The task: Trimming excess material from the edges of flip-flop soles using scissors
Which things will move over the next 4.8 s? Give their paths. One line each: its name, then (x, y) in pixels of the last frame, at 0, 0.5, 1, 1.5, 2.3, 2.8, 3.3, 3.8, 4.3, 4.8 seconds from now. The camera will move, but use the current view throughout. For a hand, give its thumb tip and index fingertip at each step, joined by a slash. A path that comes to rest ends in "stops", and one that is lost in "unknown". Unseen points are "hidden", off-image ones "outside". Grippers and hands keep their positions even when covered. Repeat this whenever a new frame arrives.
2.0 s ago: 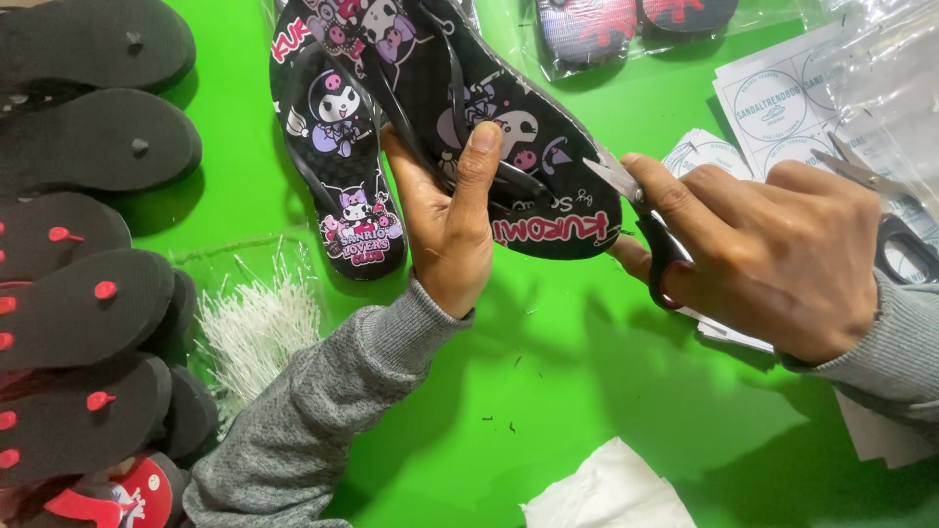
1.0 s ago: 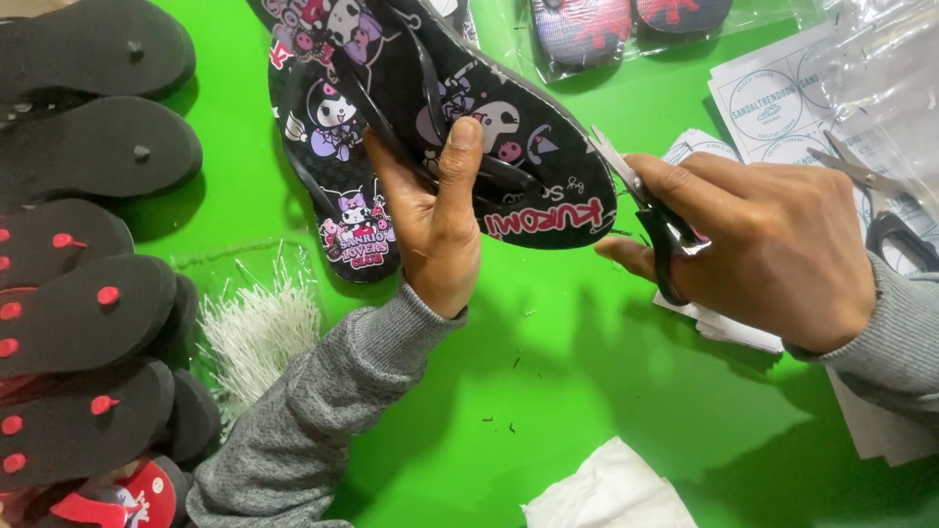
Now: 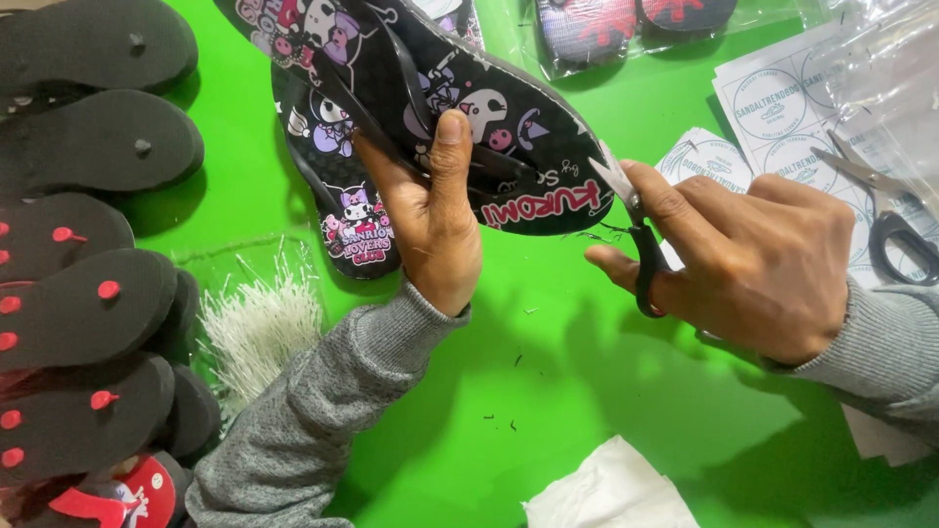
black Kuromi-print flip-flop: (423, 94) (420, 92) (460, 102) (471, 107) (461, 105) (474, 110) (486, 115) (484, 112) (491, 118) (508, 123)
scissors with black and red handles: (643, 232) (645, 229) (649, 218) (650, 217) (651, 216) (651, 219) (652, 219) (654, 216) stops
left hand: (448, 124)/(386, 78) (448, 118)/(383, 70) (479, 128)/(420, 78) (483, 133)/(422, 79) (479, 131)/(418, 79) (489, 137)/(430, 82) (503, 141)/(450, 92) (502, 140)/(446, 91) (509, 145)/(460, 99) (531, 155)/(484, 110)
right hand: (584, 246)/(624, 178) (584, 259)/(620, 178) (597, 248)/(630, 154) (594, 242)/(628, 150) (600, 249)/(635, 167) (598, 232)/(635, 165) (596, 250)/(633, 154) (592, 250)/(632, 155) (616, 219)/(639, 153) (607, 219)/(632, 142)

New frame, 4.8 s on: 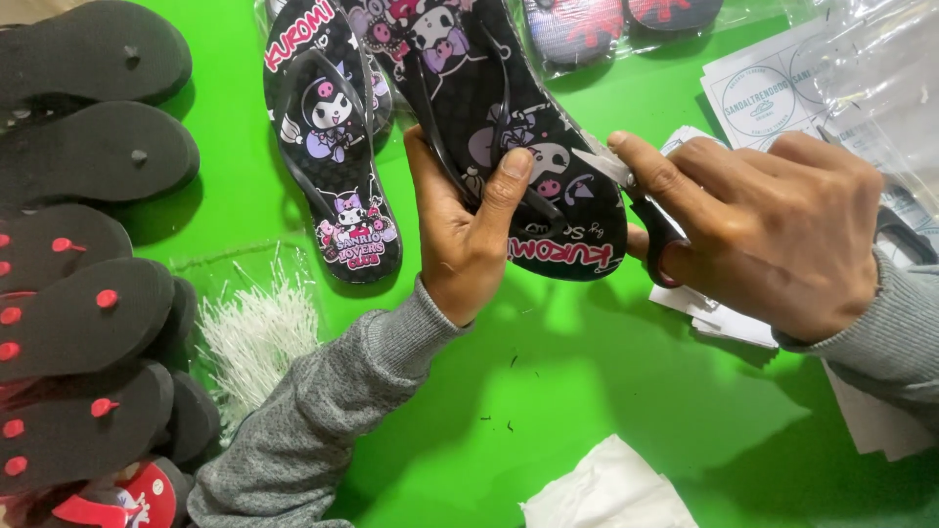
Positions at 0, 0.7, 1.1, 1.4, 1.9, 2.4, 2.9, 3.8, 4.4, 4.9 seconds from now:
black Kuromi-print flip-flop: (496, 126) (508, 127) (511, 130) (508, 129) (484, 116) (458, 107) (470, 113) (474, 114) (428, 93) (416, 86)
scissors with black and red handles: (646, 208) (648, 205) (645, 206) (648, 206) (664, 182) (654, 213) (647, 215) (647, 208) (650, 199) (643, 208)
left hand: (519, 158)/(472, 113) (530, 162)/(484, 122) (533, 161)/(487, 112) (530, 160)/(486, 115) (502, 143)/(456, 89) (471, 132)/(418, 80) (491, 140)/(431, 85) (491, 140)/(441, 90) (446, 117)/(395, 73) (437, 110)/(375, 65)
right hand: (600, 219)/(622, 142) (607, 208)/(626, 142) (606, 222)/(628, 144) (616, 220)/(637, 154) (623, 209)/(647, 138) (617, 272)/(625, 170) (603, 244)/(627, 171) (605, 233)/(629, 163) (607, 234)/(636, 166) (603, 231)/(627, 170)

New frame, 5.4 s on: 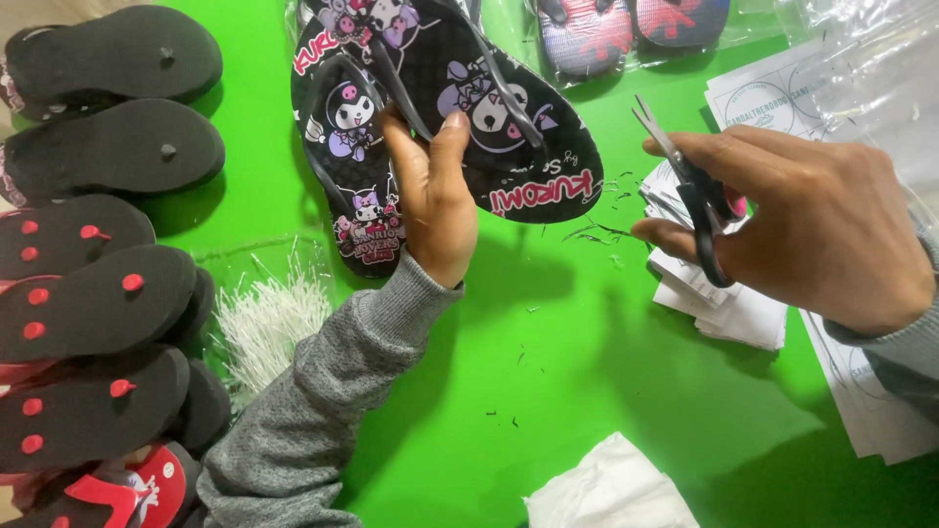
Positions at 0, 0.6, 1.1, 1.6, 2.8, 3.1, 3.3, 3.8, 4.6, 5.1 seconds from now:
black Kuromi-print flip-flop: (459, 85) (585, 165) (622, 278) (592, 264) (590, 245) (583, 300) (571, 332) (543, 375) (548, 384) (548, 396)
scissors with black and red handles: (690, 185) (710, 292) (784, 366) (710, 360) (732, 274) (735, 322) (727, 349) (702, 381) (706, 392) (690, 395)
left hand: (453, 120)/(404, 77) (589, 157)/(553, 85) (630, 405)/(590, 241) (637, 399)/(638, 282) (629, 290)/(556, 223) (642, 357)/(559, 292) (635, 393)/(561, 319) (608, 430)/(535, 359) (611, 433)/(528, 372) (607, 440)/(512, 377)
right hand: (645, 232)/(655, 145) (660, 295)/(682, 239) (707, 365)/(725, 316) (672, 353)/(669, 310) (652, 335)/(706, 229) (651, 362)/(699, 268) (648, 377)/(685, 290) (629, 391)/(661, 324) (636, 421)/(656, 337) (636, 424)/(646, 342)

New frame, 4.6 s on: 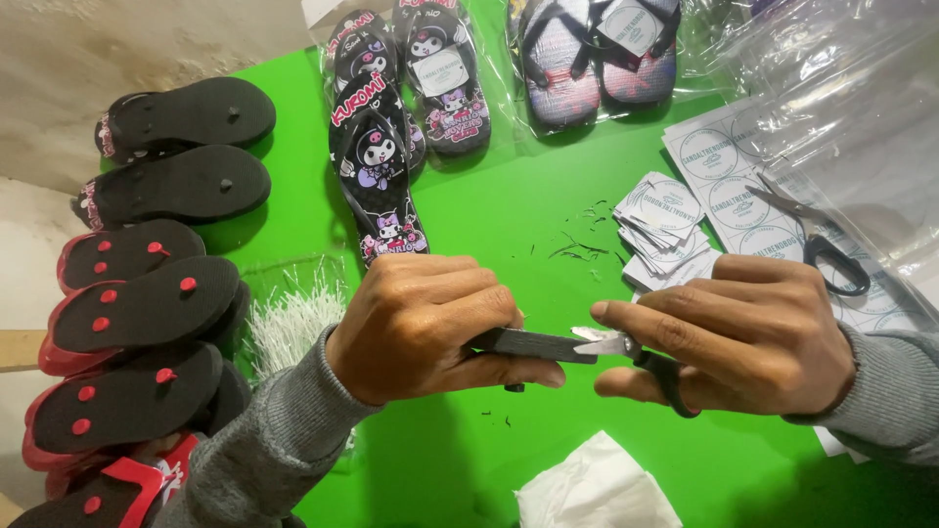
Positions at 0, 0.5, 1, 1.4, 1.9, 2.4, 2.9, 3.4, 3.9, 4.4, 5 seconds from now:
black Kuromi-print flip-flop: (514, 343) (514, 355) (514, 363) (509, 367) (508, 369) (507, 368) (511, 372) (517, 379) (518, 379) (518, 379) (533, 347)
scissors with black and red handles: (646, 356) (634, 361) (629, 369) (622, 373) (622, 375) (620, 371) (620, 376) (621, 384) (622, 384) (618, 376) (629, 331)
left hand: (563, 382)/(498, 334) (561, 389)/(486, 341) (561, 394)/(492, 349) (556, 396)/(492, 349) (558, 399)/(493, 351) (551, 394)/(483, 353) (558, 399)/(492, 354) (562, 398)/(493, 361) (562, 401)/(493, 363) (562, 399)/(491, 362) (559, 349)/(490, 333)
right hand: (593, 388)/(602, 311) (593, 390)/(597, 318) (596, 395)/(597, 327) (590, 422)/(581, 329) (594, 418)/(588, 331) (589, 409)/(588, 328) (586, 424)/(578, 330) (595, 440)/(586, 340) (597, 433)/(601, 343) (599, 400)/(602, 339) (618, 346)/(629, 300)

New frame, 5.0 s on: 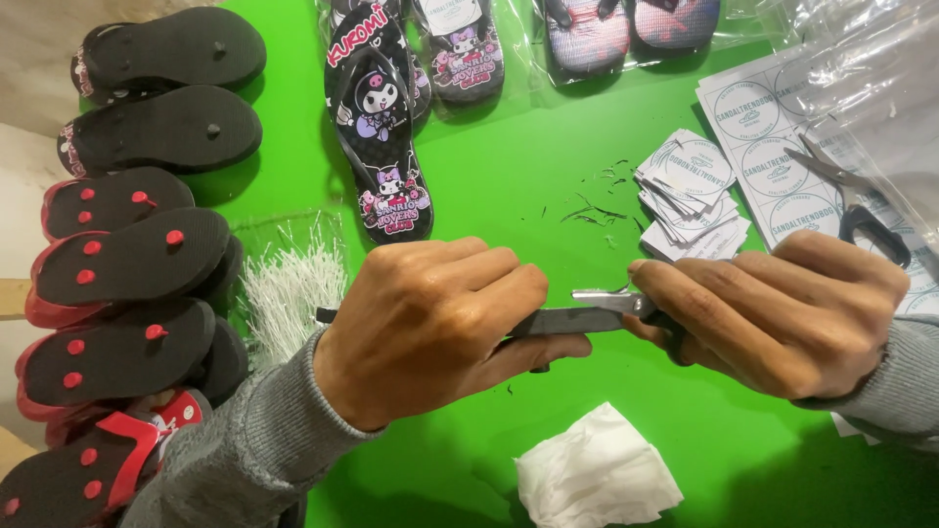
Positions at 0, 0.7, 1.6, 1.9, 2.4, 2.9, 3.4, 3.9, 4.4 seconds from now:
black Kuromi-print flip-flop: (543, 321) (516, 259) (506, 268) (506, 268) (506, 268) (506, 268) (506, 268) (506, 268) (534, 261)
scissors with black and red handles: (648, 308) (683, 242) (649, 308) (676, 337) (683, 351) (659, 336) (692, 293) (684, 302) (699, 310)
left hand: (571, 325)/(497, 305) (541, 252)/(596, 208) (596, 313)/(602, 257) (583, 318)/(566, 310) (582, 516)/(524, 507) (574, 474)/(539, 418) (481, 501)/(464, 454) (530, 326)/(496, 234) (568, 300)/(528, 190)
right hand: (634, 324)/(651, 274) (632, 296)/(623, 239) (678, 375)/(619, 355) (750, 411)/(607, 366) (645, 389)/(633, 306) (646, 341)/(635, 283) (657, 340)/(676, 268) (644, 330)/(663, 272) (655, 346)/(675, 275)

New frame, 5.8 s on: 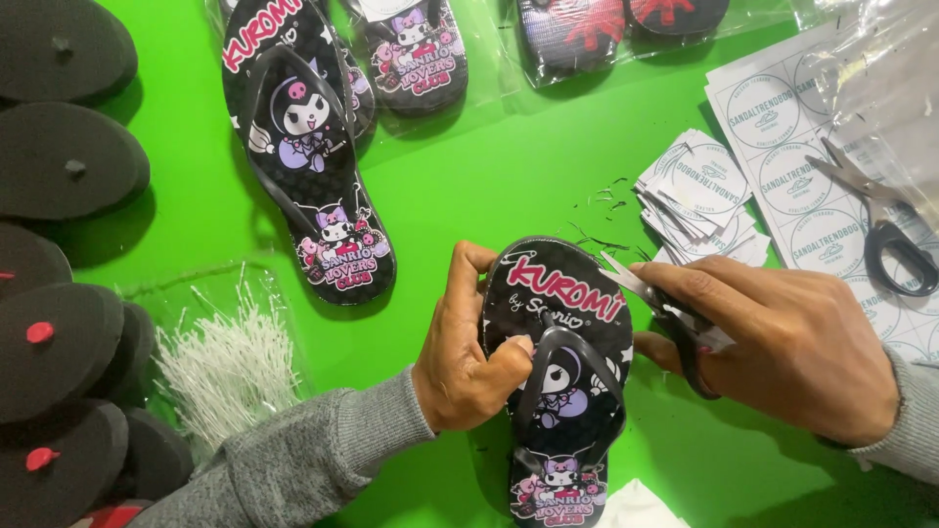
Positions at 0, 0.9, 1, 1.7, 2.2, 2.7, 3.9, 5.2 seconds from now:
black Kuromi-print flip-flop: (558, 374) (594, 377) (593, 376) (596, 383) (598, 384) (597, 385) (586, 407) (570, 418)
scissors with black and red handles: (663, 308) (689, 303) (688, 304) (691, 307) (699, 306) (700, 302) (702, 327) (696, 335)
left hand: (523, 339)/(506, 292) (593, 287)/(599, 264) (592, 288)/(599, 265) (597, 296)/(602, 273) (601, 298)/(608, 271) (604, 302)/(607, 274) (620, 334)/(620, 309) (628, 355)/(618, 341)
right hand: (637, 341)/(644, 277) (664, 325)/(664, 256) (660, 333)/(665, 261) (660, 332)/(665, 260) (670, 314)/(675, 243) (670, 327)/(677, 245) (665, 361)/(677, 264) (672, 378)/(675, 281)

